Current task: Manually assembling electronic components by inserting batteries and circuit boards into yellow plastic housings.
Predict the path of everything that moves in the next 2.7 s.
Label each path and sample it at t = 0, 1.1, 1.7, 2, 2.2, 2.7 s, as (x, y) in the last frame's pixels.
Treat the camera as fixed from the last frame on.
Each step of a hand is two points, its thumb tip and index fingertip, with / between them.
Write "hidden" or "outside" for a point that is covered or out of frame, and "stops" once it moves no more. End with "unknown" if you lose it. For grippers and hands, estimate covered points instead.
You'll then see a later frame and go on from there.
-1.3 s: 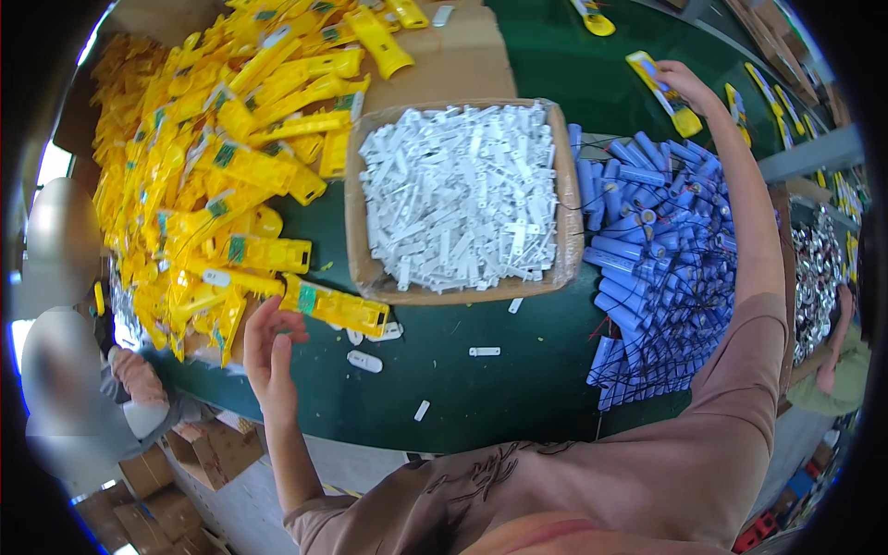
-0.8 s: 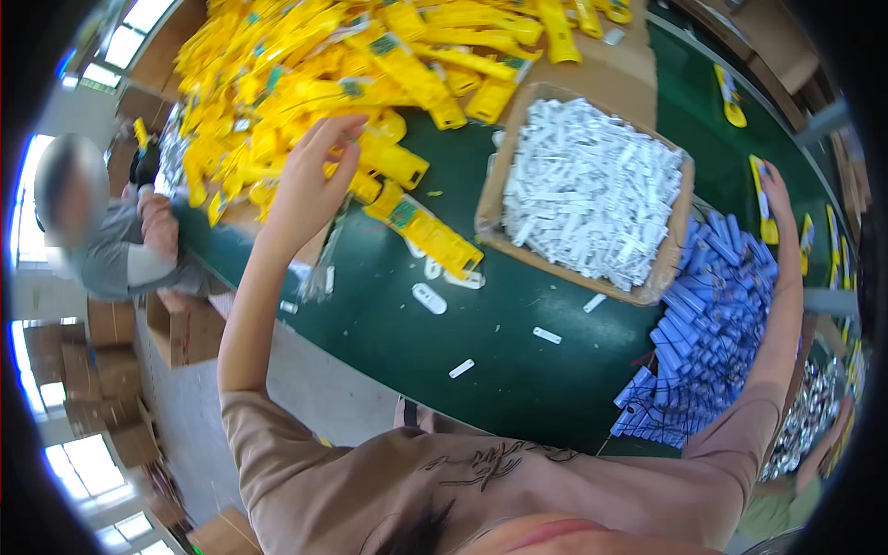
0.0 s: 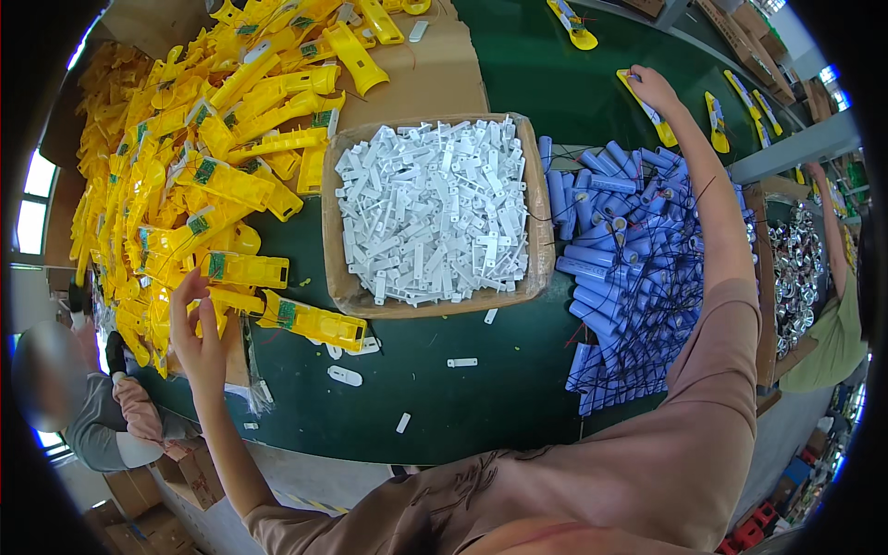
yellow plastic housing with blue battery: (648, 108) (665, 114) stops
yellow plastic housing with green circuit board and wires: (312, 321) (319, 318) (381, 344) (433, 371) (400, 417) (317, 463)
left hand: (203, 302)/(197, 273) (292, 320)/(292, 291) (344, 355)/(319, 321) (398, 412)/(422, 340) (376, 480)/(411, 368) (331, 474)/(324, 377)
right hand: (627, 80)/(627, 76) (698, 102)/(685, 84) (451, 374)/(421, 317) (497, 389)/(451, 324) (488, 425)/(458, 361) (434, 489)/(412, 467)

